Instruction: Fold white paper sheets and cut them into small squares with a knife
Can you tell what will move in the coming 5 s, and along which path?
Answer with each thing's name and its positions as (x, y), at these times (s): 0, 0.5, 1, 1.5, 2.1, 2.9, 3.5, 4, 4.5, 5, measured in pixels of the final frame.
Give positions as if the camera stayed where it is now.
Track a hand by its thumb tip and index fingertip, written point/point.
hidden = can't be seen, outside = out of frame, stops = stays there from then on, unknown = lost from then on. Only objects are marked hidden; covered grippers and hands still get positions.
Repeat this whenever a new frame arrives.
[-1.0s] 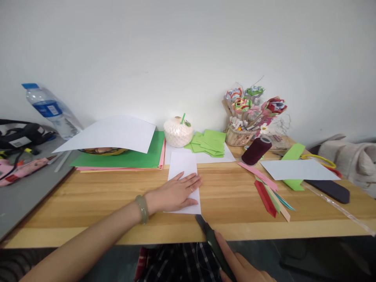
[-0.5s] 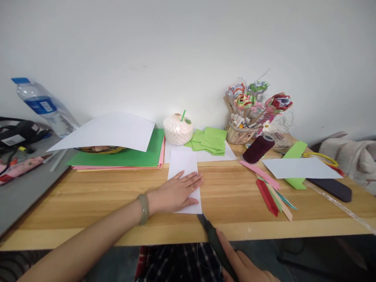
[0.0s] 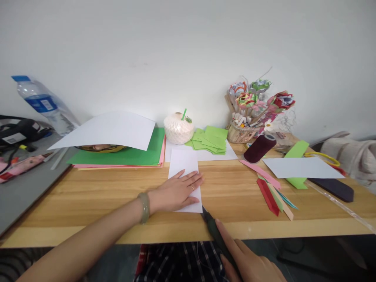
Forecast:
dark green utility knife: (221, 240) (218, 233) (217, 226) (215, 218) (213, 208) (213, 234) (214, 232) (212, 224) (210, 214) (209, 204)
white paper sheet: (184, 181) (184, 181) (184, 181) (184, 181) (184, 181) (183, 201) stops
right hand: (231, 255)/(214, 221) (227, 246)/(215, 210) (224, 235)/(212, 206) (221, 228)/(212, 201) (215, 214)/(210, 192) (220, 247)/(210, 215) (222, 249)/(211, 216) (219, 237)/(210, 209) (217, 225)/(210, 200) (213, 212)/(209, 191)

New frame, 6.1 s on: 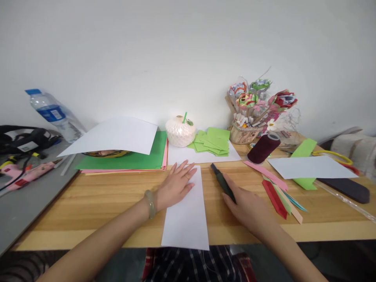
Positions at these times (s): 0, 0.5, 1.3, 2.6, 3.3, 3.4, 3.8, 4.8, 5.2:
dark green utility knife: (225, 186) (244, 170) (252, 178) stops
white paper sheet: (186, 205) (185, 207) (185, 215) (218, 214) (219, 208) (220, 209) (228, 210) (242, 234) (246, 240)
white paper strip: hidden hidden (185, 202) (180, 173) (178, 181) stops
left hand: (193, 183)/(197, 170) (178, 254)/(192, 235) (179, 255)/(177, 233) (166, 195)/(178, 188) (211, 206)/(210, 185) (212, 205)/(211, 192) (229, 202)/(219, 190) (228, 207)/(208, 217) (235, 211)/(209, 226)
right hand: (227, 192)/(224, 174) (239, 175)/(239, 162) (203, 241)/(195, 240) (248, 240)/(237, 232) (232, 207)/(235, 206) (235, 206)/(237, 207) (247, 205)/(248, 193) (264, 213)/(258, 220) (269, 215)/(262, 224)

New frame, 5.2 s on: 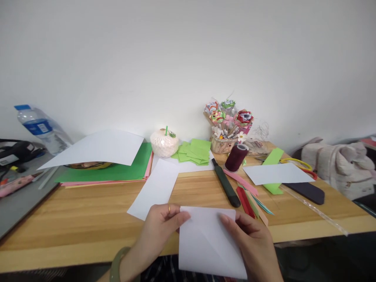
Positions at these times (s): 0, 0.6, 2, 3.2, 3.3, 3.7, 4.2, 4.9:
white paper sheet: (210, 240) (211, 243) (210, 243) (207, 243) (205, 240) (203, 240) (201, 244) (198, 243)
left hand: (193, 211)/(174, 228) (193, 217)/(187, 225) (194, 218)/(191, 220) (193, 217)/(188, 219) (192, 216)/(188, 218) (186, 214)/(183, 217) (184, 213)/(178, 221) (182, 213)/(176, 222)

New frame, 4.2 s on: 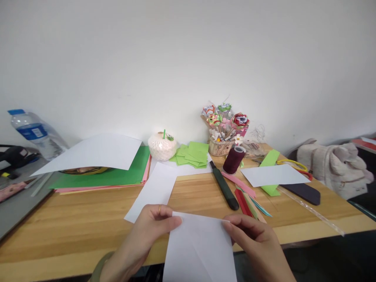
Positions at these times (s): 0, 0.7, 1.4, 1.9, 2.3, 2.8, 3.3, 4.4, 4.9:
white paper sheet: (200, 249) (197, 248) (191, 215) (189, 214) (188, 211) (188, 211) (187, 211) (193, 225) (196, 212)
left hand: (183, 217)/(177, 226) (180, 217)/(174, 227) (176, 225)/(178, 233) (199, 252)/(201, 236) (190, 242)/(198, 235) (197, 235)/(197, 232) (199, 240)/(198, 236) (190, 232)/(188, 239) (208, 224)/(213, 206)
right hand: (222, 219)/(221, 229) (222, 217)/(220, 230) (215, 239)/(206, 237) (211, 237)/(202, 236) (182, 250)/(172, 223) (184, 221)/(174, 199) (178, 225)/(168, 201) (218, 181)/(221, 173) (222, 187)/(225, 177)

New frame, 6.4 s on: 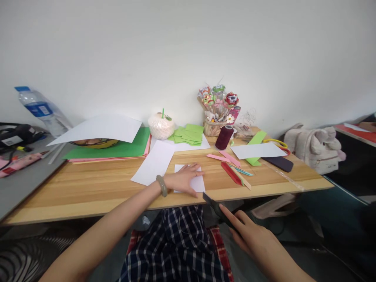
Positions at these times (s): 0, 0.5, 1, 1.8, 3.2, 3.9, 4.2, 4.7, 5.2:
dark green utility knife: (223, 215) (223, 216) (222, 216) (220, 214) (217, 202) (216, 194) (215, 191) (214, 173) (218, 159)
left hand: (199, 199)/(205, 173) (194, 193)/(203, 175) (194, 193)/(203, 175) (199, 187)/(204, 171) (200, 187)/(202, 170) (200, 186)/(200, 168) (199, 186)/(199, 168) (200, 187)/(199, 167) (201, 200)/(198, 182)
right hand: (235, 226)/(222, 206) (237, 228)/(221, 207) (236, 227)/(221, 207) (227, 225)/(218, 204) (222, 211)/(214, 192) (219, 202)/(214, 186) (218, 196)/(213, 181) (216, 175)/(213, 164) (212, 165)/(210, 154)

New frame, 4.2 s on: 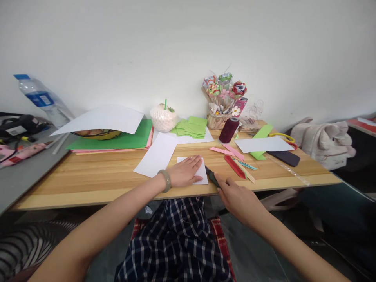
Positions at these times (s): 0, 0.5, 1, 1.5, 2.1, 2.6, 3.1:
dark green utility knife: (219, 184) (218, 166) (223, 152) (226, 155) stops
small white paper square: hidden hidden hidden hidden hidden (190, 164) (149, 137)
left hand: (202, 179)/(203, 161) (204, 180)/(202, 160) (204, 192)/(202, 174) (195, 175)/(190, 177) (193, 176)/(187, 175) (188, 161)/(182, 166) (150, 149)/(153, 150)
right hand: (221, 189)/(216, 174) (220, 168)/(217, 157) (216, 158)/(214, 147) (210, 185)/(208, 172) (198, 183)/(197, 167) (209, 189)/(198, 176) (204, 186)/(198, 181)

